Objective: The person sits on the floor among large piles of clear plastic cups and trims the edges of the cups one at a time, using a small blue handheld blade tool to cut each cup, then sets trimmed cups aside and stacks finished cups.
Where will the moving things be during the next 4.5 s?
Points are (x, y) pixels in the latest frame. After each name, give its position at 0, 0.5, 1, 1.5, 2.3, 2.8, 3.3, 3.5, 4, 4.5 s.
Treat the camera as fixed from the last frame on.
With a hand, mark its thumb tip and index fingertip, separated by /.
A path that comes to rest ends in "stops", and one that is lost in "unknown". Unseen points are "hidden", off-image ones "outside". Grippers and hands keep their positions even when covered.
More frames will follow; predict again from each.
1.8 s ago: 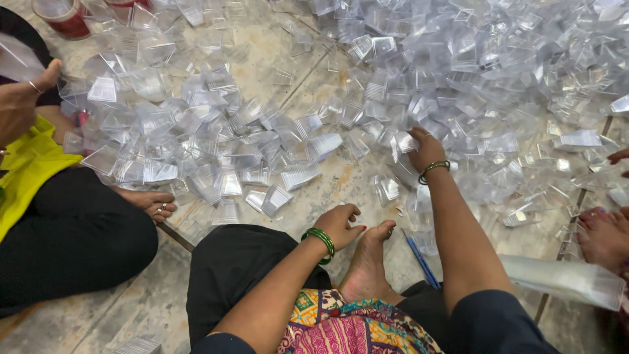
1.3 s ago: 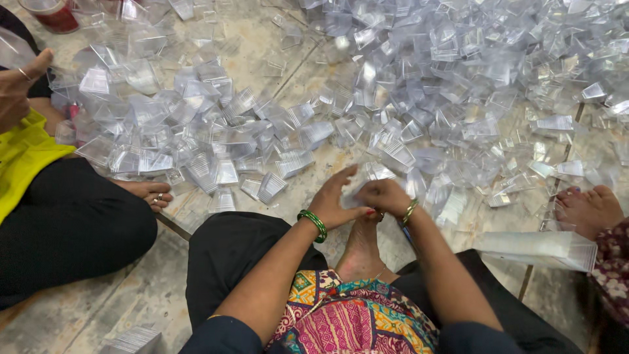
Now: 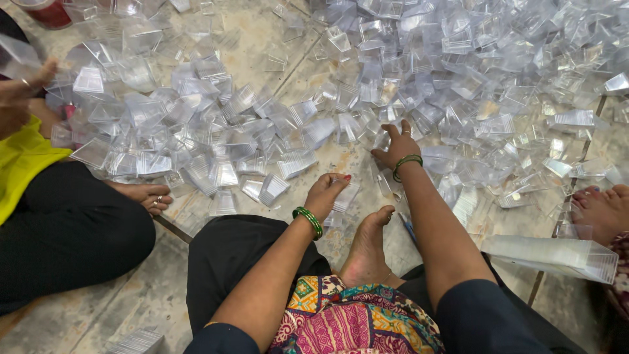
blue handheld blade cutter: (408, 228) (408, 228) (408, 228) (408, 228) (408, 228) (408, 228) (408, 228) (408, 228) (408, 228) (412, 251)
short stack of clear plastic cups: (343, 197) (338, 200) (341, 208) (340, 200) (348, 198) (347, 199) (343, 204) (338, 202) (332, 203) (327, 209)
left hand: (348, 178)/(347, 178) (346, 175)/(344, 175) (350, 183)/(356, 178) (354, 186)/(347, 179) (360, 208)/(352, 183) (361, 204)/(350, 181) (356, 197)/(342, 175) (354, 192)/(341, 173) (341, 187)/(333, 171) (337, 191)/(331, 178)
right hand: (368, 152)/(382, 119) (381, 145)/(407, 130) (396, 168)/(409, 155) (362, 197)/(355, 188) (373, 213)/(364, 204) (371, 212)/(365, 202) (376, 208)/(373, 200) (416, 215)/(421, 209) (423, 235)/(434, 224) (402, 240)/(424, 241)

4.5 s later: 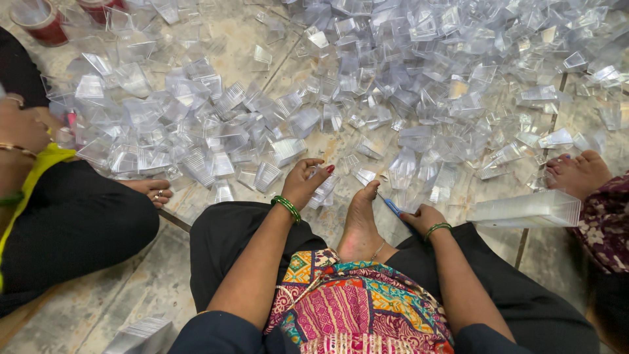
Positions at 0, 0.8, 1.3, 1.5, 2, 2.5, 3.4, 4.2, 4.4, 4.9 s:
blue handheld blade cutter: (397, 210) (399, 214) (427, 186) (410, 173) (377, 190) (372, 197) (373, 194) (371, 201) (368, 204) (370, 211)
short stack of clear plastic cups: (320, 188) (320, 191) (321, 190) (323, 193) (336, 199) (344, 208) (333, 188) (341, 196) stops
left hand: (329, 170)/(323, 161) (329, 173)/(320, 165) (329, 174)/(322, 164) (332, 177)/(325, 166) (344, 189)/(338, 173) (353, 205)/(351, 184) (336, 194)/(340, 159) (343, 208)/(350, 171) (343, 207)/(349, 171) (345, 202)/(346, 166)
right hand: (392, 214)/(414, 215) (400, 219)/(411, 213) (433, 199)/(440, 191) (413, 186)/(412, 184) (372, 191)/(368, 185) (366, 197)/(365, 193) (375, 195)/(364, 194) (349, 215)/(373, 212) (350, 212)/(370, 213) (359, 203)/(357, 214)

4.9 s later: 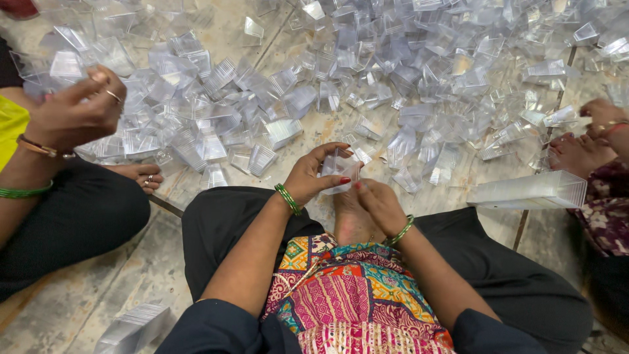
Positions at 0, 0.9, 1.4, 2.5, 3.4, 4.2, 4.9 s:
short stack of clear plastic cups: (340, 173) (344, 185) (343, 185) (339, 176) (346, 186) stops
left hand: (344, 183)/(346, 147) (350, 188)/(352, 159) (349, 183)/(351, 156) (347, 189)/(345, 154) (358, 206)/(359, 168) (353, 202)/(359, 170) (357, 200)/(354, 164)
right hand: (359, 184)/(357, 195) (372, 176)/(366, 177) (371, 177)/(364, 174) (350, 192)/(361, 202) (365, 185)/(364, 182) (353, 203)/(374, 195) (362, 188)/(359, 187)

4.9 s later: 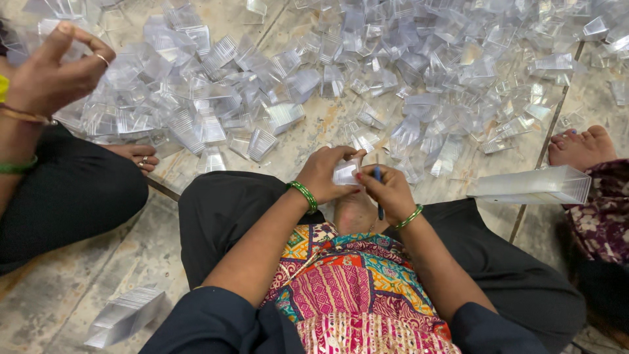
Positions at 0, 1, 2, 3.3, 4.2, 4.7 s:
blue handheld blade cutter: (378, 186) (391, 184) (582, 194) (386, 165) (398, 174) (396, 176)
short stack of clear plastic cups: (347, 172) (344, 163) (319, 176) (346, 166) (346, 161) (351, 158)
clear plastic cup: hidden (376, 212) (548, 215) hidden hidden hidden
left hand: (357, 188)/(355, 152) (351, 174)/(344, 151) (316, 135)/(331, 142) (352, 163)/(338, 132) (348, 155)/(349, 133) (353, 168)/(353, 135)
right hand: (361, 177)/(359, 176) (372, 186)/(367, 171) (572, 188)/(581, 196) (367, 166)/(358, 163) (374, 167)/(366, 158) (375, 175)/(366, 163)

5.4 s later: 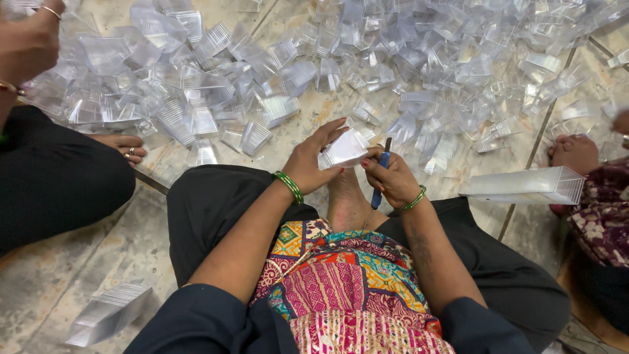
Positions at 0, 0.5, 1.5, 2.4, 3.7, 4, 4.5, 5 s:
blue handheld blade cutter: (381, 173) (382, 175) (386, 173) (388, 172) (392, 174) (392, 174) (391, 172) (402, 168)
short stack of clear plastic cups: (343, 150) (350, 156) (344, 159) (344, 162) (346, 160) (345, 161) (346, 164) (342, 157)
left hand: (340, 170)/(342, 118) (342, 172)/(349, 120) (351, 171)/(348, 135) (338, 139)/(354, 151) (337, 140)/(357, 153) (338, 141)/(358, 153) (338, 140)/(357, 152) (334, 135)/(350, 142)
right hand: (365, 161)/(362, 160) (370, 162)/(363, 162) (365, 173)/(359, 163) (366, 167)/(361, 156) (376, 167)/(366, 159) (375, 167)/(369, 164) (373, 168)/(369, 167) (386, 151)/(383, 159)

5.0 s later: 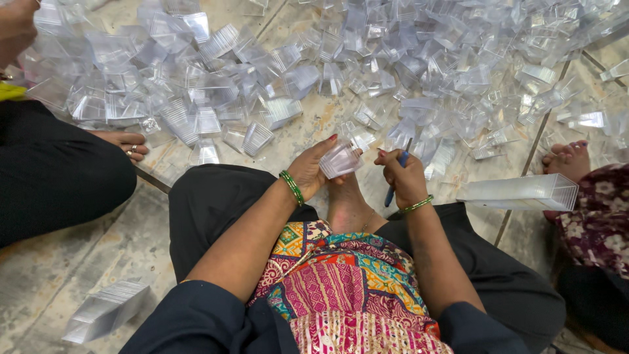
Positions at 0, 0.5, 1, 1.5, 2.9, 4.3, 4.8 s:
blue handheld blade cutter: (398, 171) (382, 173) (379, 175) (376, 179) (398, 181) (381, 179) hidden
short stack of clear plastic cups: (340, 159) (343, 161) (344, 163) (341, 169) (324, 155) (338, 162) (345, 178)
left hand: (332, 138)/(348, 145) (343, 154)/(346, 137) (341, 148)/(346, 138) (342, 149)/(352, 149) (328, 170)/(321, 144) (330, 145)/(340, 143) (348, 162)/(351, 158)
right hand: (382, 155)/(380, 162) (365, 164)/(361, 154) (362, 164)/(357, 165) (359, 168)/(352, 169) (394, 151)/(389, 149) (384, 163)/(389, 156) (356, 182)/(353, 157)

